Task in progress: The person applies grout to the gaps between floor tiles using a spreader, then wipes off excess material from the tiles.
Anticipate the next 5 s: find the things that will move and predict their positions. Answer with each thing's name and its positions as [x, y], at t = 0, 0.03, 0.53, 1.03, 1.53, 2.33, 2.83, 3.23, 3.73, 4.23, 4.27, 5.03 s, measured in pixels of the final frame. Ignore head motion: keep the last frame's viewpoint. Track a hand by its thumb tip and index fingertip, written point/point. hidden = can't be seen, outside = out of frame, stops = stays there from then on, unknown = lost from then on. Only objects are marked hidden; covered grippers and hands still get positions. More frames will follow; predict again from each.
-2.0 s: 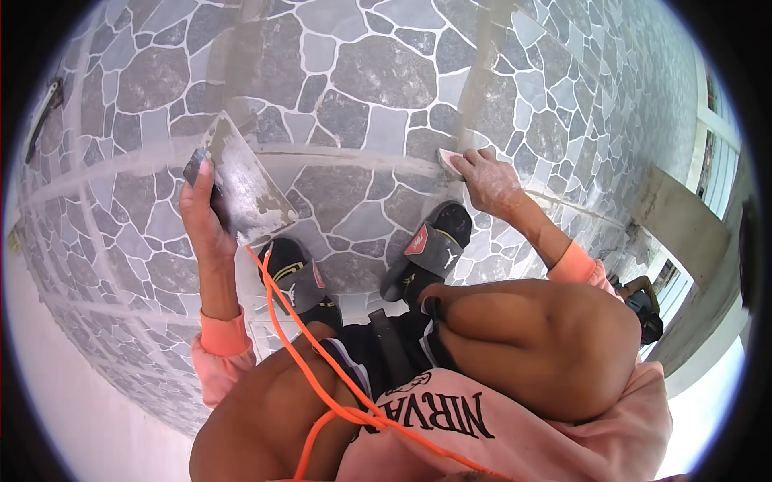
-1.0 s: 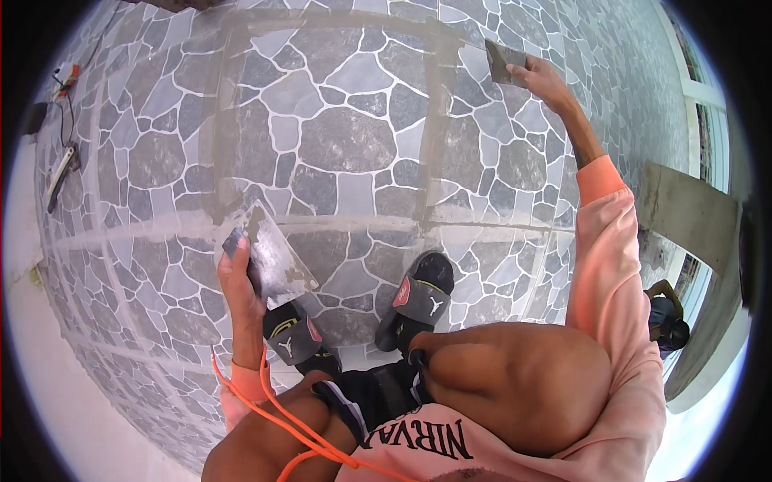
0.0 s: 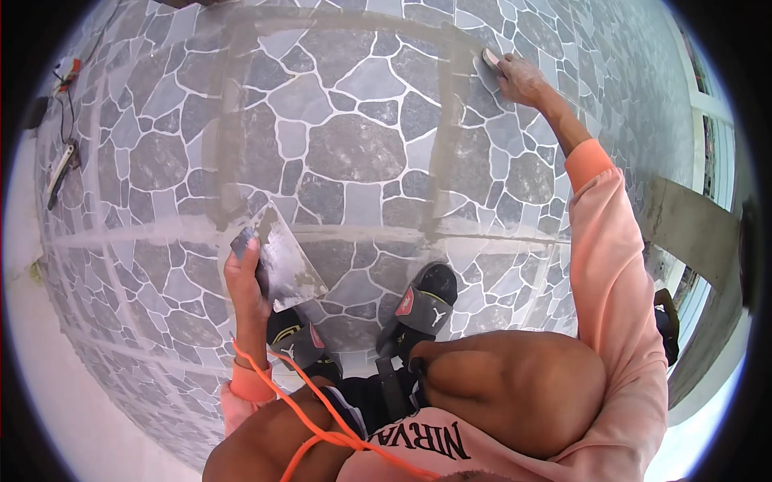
metal scraper blade: [280, 258] [280, 259] [287, 255] [274, 263] [271, 254] [268, 261] [268, 257] [258, 263] [308, 234] [315, 234] [315, 236] [330, 244]
pink rubber grout spreader: [491, 59] [490, 63] [458, 43] [510, 76] [560, 75] [478, 44] [436, 178] [429, 213] [438, 154] [360, 245] [365, 241] [484, 60]
left hand: [251, 241]/[256, 230] [253, 242]/[258, 231] [258, 235]/[263, 225] [245, 248]/[250, 236] [242, 238]/[250, 226] [238, 251]/[245, 237] [236, 241]/[245, 229] [231, 251]/[235, 242] [279, 224]/[285, 212] [296, 220]/[301, 204] [298, 222]/[302, 206] [302, 227]/[308, 204]
right hand: [511, 75]/[508, 68] [507, 75]/[503, 71] [468, 40]/[475, 43] [528, 89]/[520, 74] [556, 77]/[556, 74] [489, 51]/[484, 39] [459, 192]/[439, 178] [443, 222]/[440, 215] [455, 172]/[447, 165] [403, 250]/[350, 243] [409, 246]/[359, 237] [497, 68]/[498, 53]

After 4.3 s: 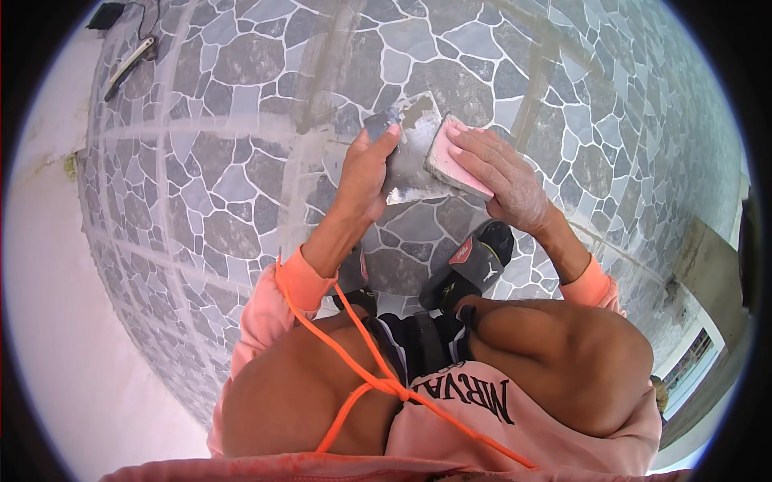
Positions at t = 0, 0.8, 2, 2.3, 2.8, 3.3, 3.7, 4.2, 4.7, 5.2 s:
metal scraper blade: [408, 147] [421, 156] [495, 101] [502, 136] [475, 131] [639, 60] [643, 84] [611, 84] [594, 103] [583, 88]
pink rubber grout spreader: [457, 158] [566, 56] [495, 139] [521, 144] [629, 118] [594, 88] [608, 84] [618, 91] [618, 105] [631, 111]
left hand: [398, 126]/[400, 119] [402, 129]/[407, 117] [468, 102]/[499, 83] [452, 142]/[517, 127] [468, 119]/[460, 108] [651, 36]/[631, 20] [647, 64]/[635, 57] [613, 59]/[603, 62] [596, 81]/[591, 84] [584, 66]/[577, 72]
right hand: [493, 178]/[458, 147] [578, 66]/[579, 54] [523, 146]/[500, 132] [538, 144]/[518, 126] [630, 127]/[625, 120] [610, 99]/[605, 89] [618, 112]/[612, 101] [628, 112]/[623, 98] [627, 125]/[623, 110] [640, 139]/[634, 119]

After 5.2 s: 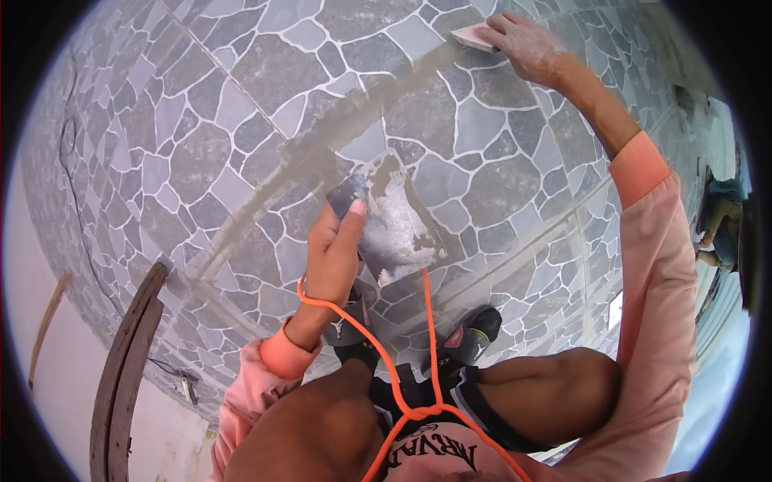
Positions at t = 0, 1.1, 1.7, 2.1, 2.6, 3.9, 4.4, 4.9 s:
metal scraper blade: [386, 219] [389, 204] [363, 218] [355, 204] [369, 212] [441, 202] [501, 221] [582, 228]
pink rubber grout spreader: [475, 37] [398, 87] [506, 32] [505, 49] [518, 25] [582, 218] [545, 254] [562, 270]
left hand: [357, 204]/[367, 190] [353, 183]/[364, 169] [327, 207]/[337, 198] [319, 192]/[327, 179] [338, 201]/[341, 190] [438, 192]/[431, 173] [507, 212]/[509, 209] [572, 238]/[578, 213]
right hand: [519, 57]/[489, 41] [416, 94]/[417, 83] [523, 39]/[516, 24] [533, 67]/[509, 50] [548, 44]/[528, 26] [595, 231]/[586, 210] [545, 282]/[552, 270] [572, 284]/[570, 260]

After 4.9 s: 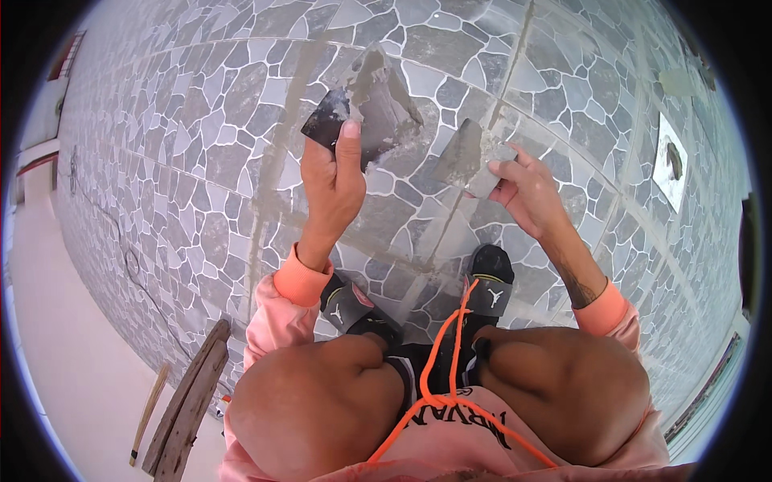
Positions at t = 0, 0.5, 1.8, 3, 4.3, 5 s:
metal scraper blade: [368, 111] [417, 182] [357, 58] [335, 45] [388, 127] [464, 80]
pink rubber grout spreader: [474, 159] [455, 149] [453, 132] [449, 131] [357, 81] [332, 135]
left hand: [352, 126]/[353, 107] [393, 183]/[429, 164] [343, 72]/[352, 55] [326, 60]/[328, 49] [339, 124]/[363, 121] [325, 167]/[339, 159]
right hand: [495, 163]/[482, 145] [472, 150]/[452, 140] [476, 133]/[461, 123] [473, 132]/[459, 120] [431, 143]/[441, 149] [485, 79]/[481, 72]

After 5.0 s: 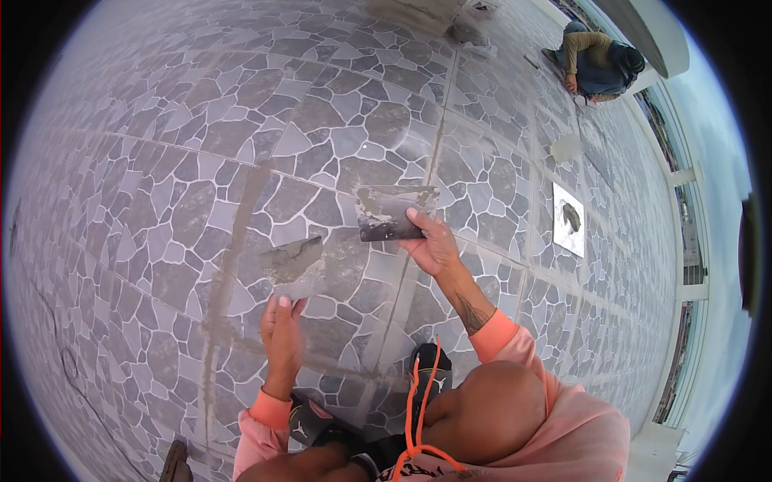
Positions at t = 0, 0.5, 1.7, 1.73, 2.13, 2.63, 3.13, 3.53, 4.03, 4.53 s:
metal scraper blade: [393, 213] [381, 230] [322, 223] [314, 223] [302, 207] [291, 187] [292, 183] [311, 189] [335, 175] [364, 179]
pink rubber grout spreader: [287, 269] [274, 298] [298, 291] [293, 291] [300, 299] [301, 294] [303, 294] [305, 296] stops
left hand: [283, 298]/[293, 290] [263, 317]/[266, 310] [271, 289]/[278, 284] [270, 290]/[278, 285] [279, 293]/[288, 291] [280, 291]/[289, 287] [281, 289]/[290, 286] [287, 292]/[290, 288] [287, 296]/[289, 289] [291, 299]/[292, 291]
right hand: [411, 212]/[406, 203] [399, 219]/[397, 208] [336, 231]/[331, 220] [332, 229]/[326, 218] [321, 215]/[314, 203] [306, 199]/[301, 190] [306, 199]/[303, 190] [321, 191]/[317, 183] [333, 170]/[334, 162] [355, 170]/[362, 168]

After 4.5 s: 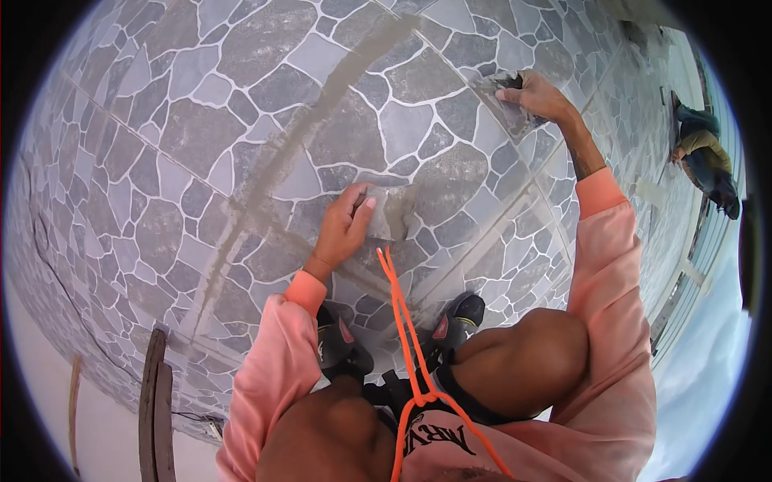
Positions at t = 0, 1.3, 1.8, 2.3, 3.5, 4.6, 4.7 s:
metal scraper blade: [507, 104] [475, 53] [489, 51] [495, 92] [420, 64] [612, 149] [623, 165]
pink rubber grout spreader: [390, 212] [389, 212] [388, 211] [382, 210] [385, 203] [371, 199] [380, 207]
left hand: [370, 201]/[372, 189] [371, 202]/[371, 188] [372, 201]/[372, 188] [368, 198]/[369, 187] [367, 192]/[367, 182] [349, 189]/[355, 180] [356, 197]/[362, 189]
right hand: [505, 90]/[509, 90] [459, 39]/[465, 35] [472, 42]/[479, 39] [493, 80]/[499, 76] [439, 82]/[433, 68] [615, 138]/[614, 119] [622, 156]/[622, 137]

